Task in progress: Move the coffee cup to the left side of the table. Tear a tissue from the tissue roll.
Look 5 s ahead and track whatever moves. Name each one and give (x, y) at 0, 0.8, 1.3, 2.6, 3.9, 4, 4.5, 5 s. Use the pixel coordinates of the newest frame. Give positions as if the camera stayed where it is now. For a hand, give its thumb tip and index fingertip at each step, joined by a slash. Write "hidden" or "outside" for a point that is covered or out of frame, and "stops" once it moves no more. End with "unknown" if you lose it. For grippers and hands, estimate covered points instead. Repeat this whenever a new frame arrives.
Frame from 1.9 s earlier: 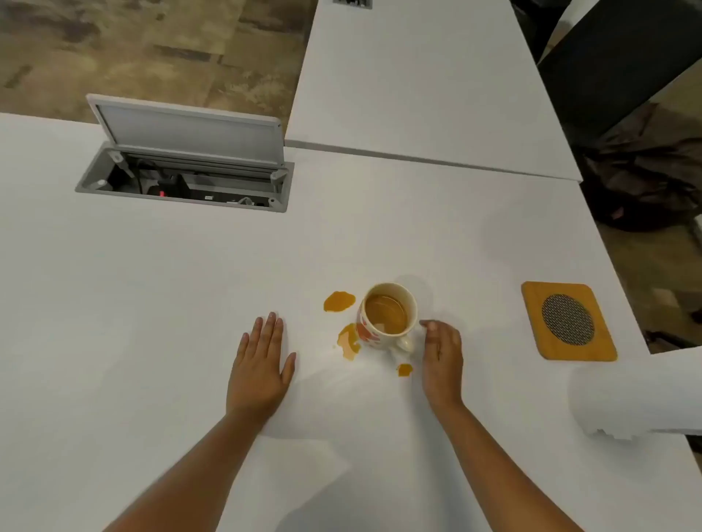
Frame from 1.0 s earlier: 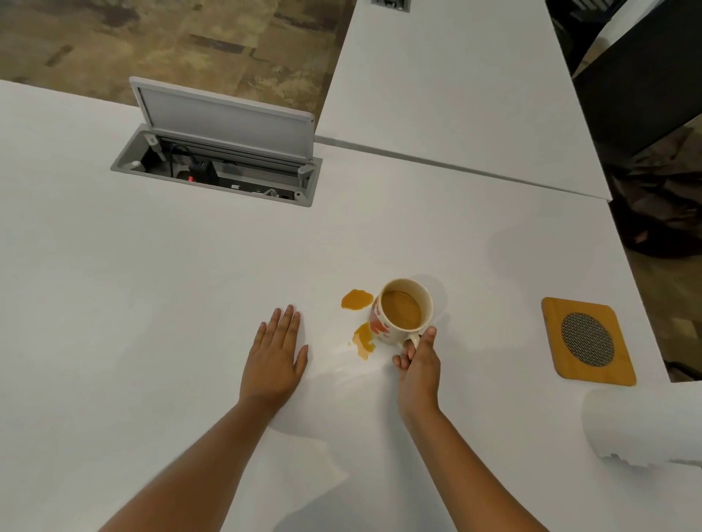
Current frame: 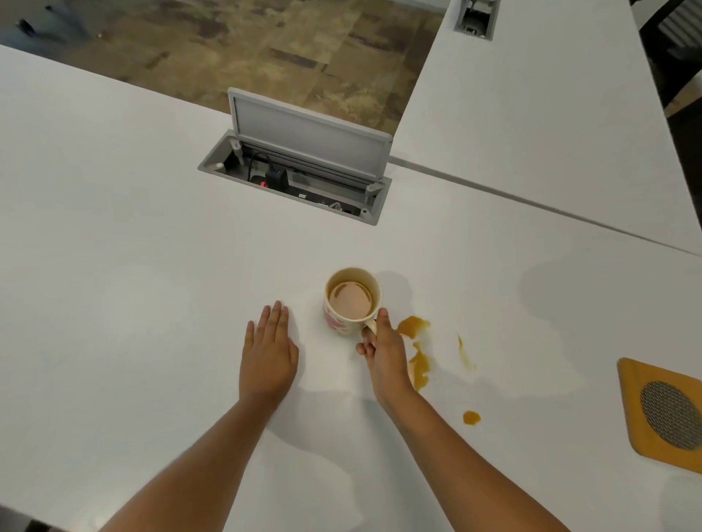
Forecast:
cream floral coffee mug: (351, 302) (330, 292) stops
white tissue roll: (684, 506) (684, 506) (684, 506) (684, 506) (613, 427) (614, 427) (614, 394) (609, 390)
left hand: (286, 339)/(281, 308) (286, 337)/(275, 307) (302, 371)/(288, 338) outside outside outside outside outside
right hand: (380, 309)/(370, 334) (359, 299)/(345, 312) (437, 325)/(417, 344) outside outside outside outside outside

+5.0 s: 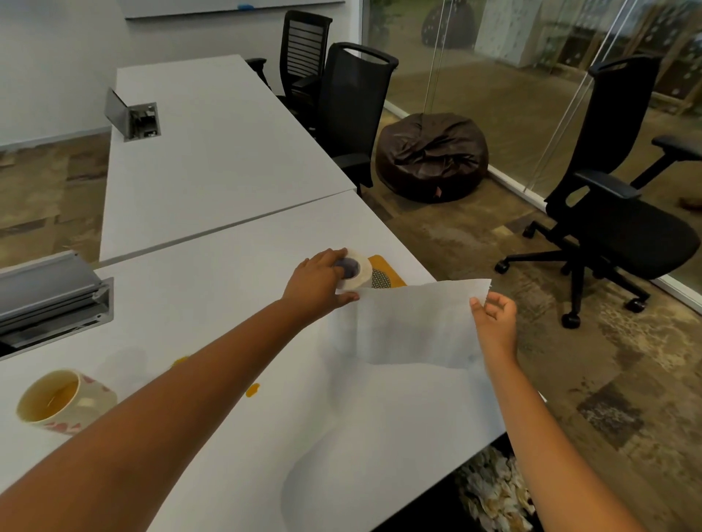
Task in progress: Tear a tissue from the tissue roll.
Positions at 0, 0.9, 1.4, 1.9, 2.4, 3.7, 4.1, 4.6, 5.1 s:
white tissue sheet: (420, 324) (377, 340) (388, 346) (395, 376) (396, 388) (397, 404) (388, 412) (398, 417) (407, 419)
right hand: (472, 298)/(487, 295) (387, 295)/(390, 296) (398, 308)/(405, 292) (407, 330)/(417, 318) (420, 359)/(431, 345) (389, 344)/(394, 329) (358, 337)/(362, 339) (377, 349)/(381, 355) (386, 360)/(388, 361)

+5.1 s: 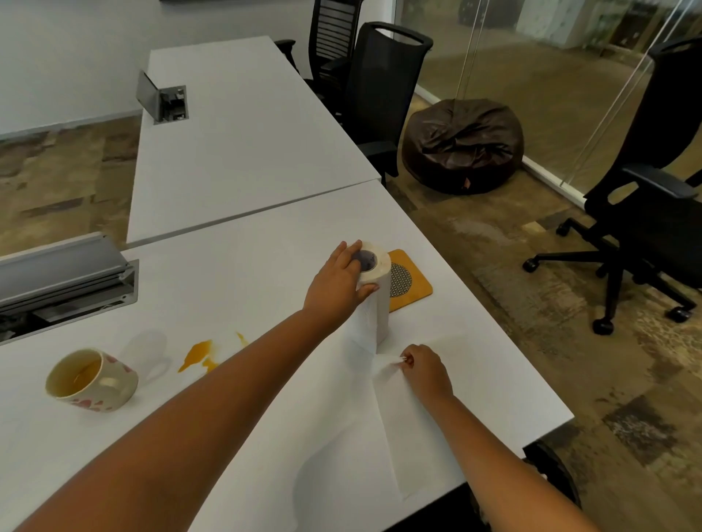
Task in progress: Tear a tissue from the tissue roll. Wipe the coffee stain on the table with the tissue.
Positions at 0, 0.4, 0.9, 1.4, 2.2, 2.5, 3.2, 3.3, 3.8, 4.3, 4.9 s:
white tissue roll: (372, 299) (371, 298) (353, 287) (353, 287) (426, 298) (445, 302) (445, 309) stops
white tissue sheet: (422, 422) (427, 423) (355, 408) (354, 417) (331, 422) (330, 418) (301, 406) (287, 403) (234, 401) (236, 394) (231, 386)
left hand: (375, 281)/(362, 255) (380, 284)/(370, 254) (348, 360)/(321, 341) (314, 372)/(311, 361) (286, 381)/(283, 378) (283, 382)/(280, 379) (261, 373)/(263, 372) (249, 372)/(251, 369) (186, 377)/(180, 367) (227, 432)/(198, 389) (224, 424)/(186, 383)
right hand: (403, 360)/(405, 361) (407, 360)/(407, 361) (349, 351)/(350, 346) (326, 288)/(365, 231) (421, 285)/(442, 238) (434, 287)/(466, 242) (311, 358)/(326, 310) (300, 376)/(310, 331) (251, 422)/(273, 363) (247, 417)/(276, 363) (241, 406)/(265, 353)

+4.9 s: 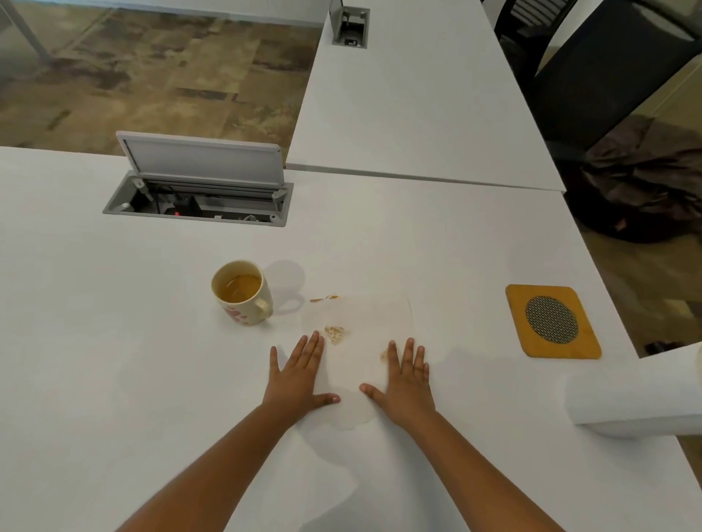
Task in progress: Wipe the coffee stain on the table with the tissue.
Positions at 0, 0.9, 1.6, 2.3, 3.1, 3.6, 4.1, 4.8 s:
white tissue sheet: (356, 356) (346, 333) (347, 332) (345, 327) (347, 330) (345, 336) (346, 342) (370, 327)
left hand: (341, 391)/(316, 333) (335, 365)/(309, 312) (338, 349)/(316, 292) (338, 356)/(322, 293) (330, 351)/(310, 292) (326, 350)/(312, 308) (310, 342)/(314, 332) (368, 358)/(372, 327)
right hand: (361, 382)/(396, 338) (356, 351)/(383, 313) (368, 307)/(374, 285) (331, 335)/(344, 292) (358, 350)/(362, 290) (360, 345)/(364, 313) (385, 339)/(381, 334) (362, 317)/(372, 313)

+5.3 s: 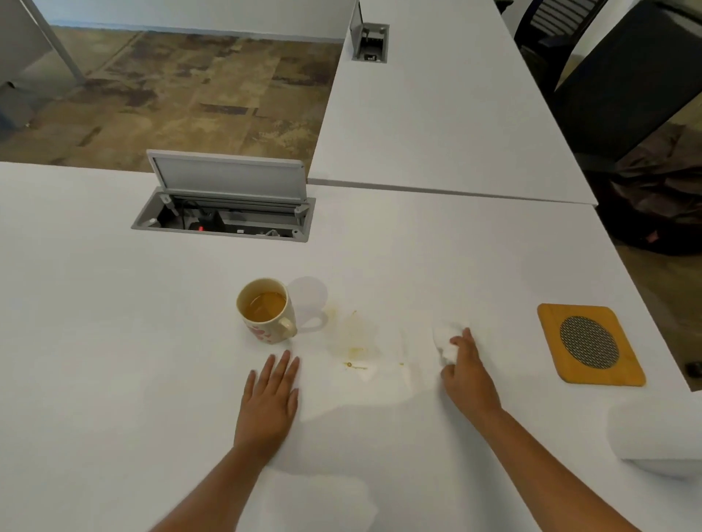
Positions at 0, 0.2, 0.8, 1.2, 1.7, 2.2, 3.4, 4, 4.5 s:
white tissue sheet: (452, 340) (446, 337) (339, 324) (409, 338) (377, 363) (446, 361) (443, 316) (330, 331) (468, 335)
right hand: (447, 362)/(454, 338) (425, 344)/(433, 341) (314, 344)/(307, 321) (396, 356)/(394, 333) (357, 356)/(357, 328) (447, 368)/(436, 335) (452, 329)/(438, 302) (317, 344)/(301, 317) (473, 360)/(454, 326)

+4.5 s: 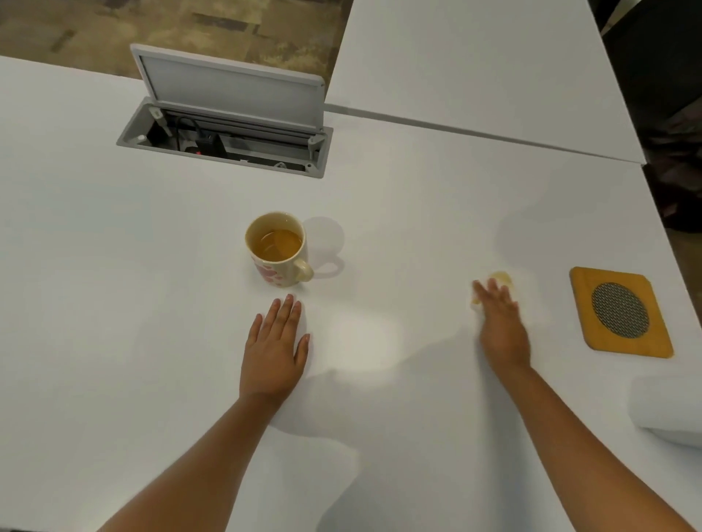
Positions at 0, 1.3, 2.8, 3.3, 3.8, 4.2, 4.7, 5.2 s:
white tissue sheet: (496, 294) (375, 381) (341, 330) (338, 329) (363, 249) (502, 274) (338, 392) (476, 362)
left hand: (305, 333)/(295, 300) (290, 332)/(290, 300) (285, 332)/(289, 299) (289, 332)/(293, 303) (281, 341)/(292, 309) (280, 335)/(291, 305) (279, 329)/(291, 302) (285, 300)/(289, 277)
right hand: (498, 320)/(481, 283) (364, 418)/(351, 387) (317, 353)/(289, 345) (305, 341)/(313, 336) (341, 255)/(347, 255) (494, 263)/(502, 273) (328, 370)/(339, 382) (481, 340)/(485, 354)

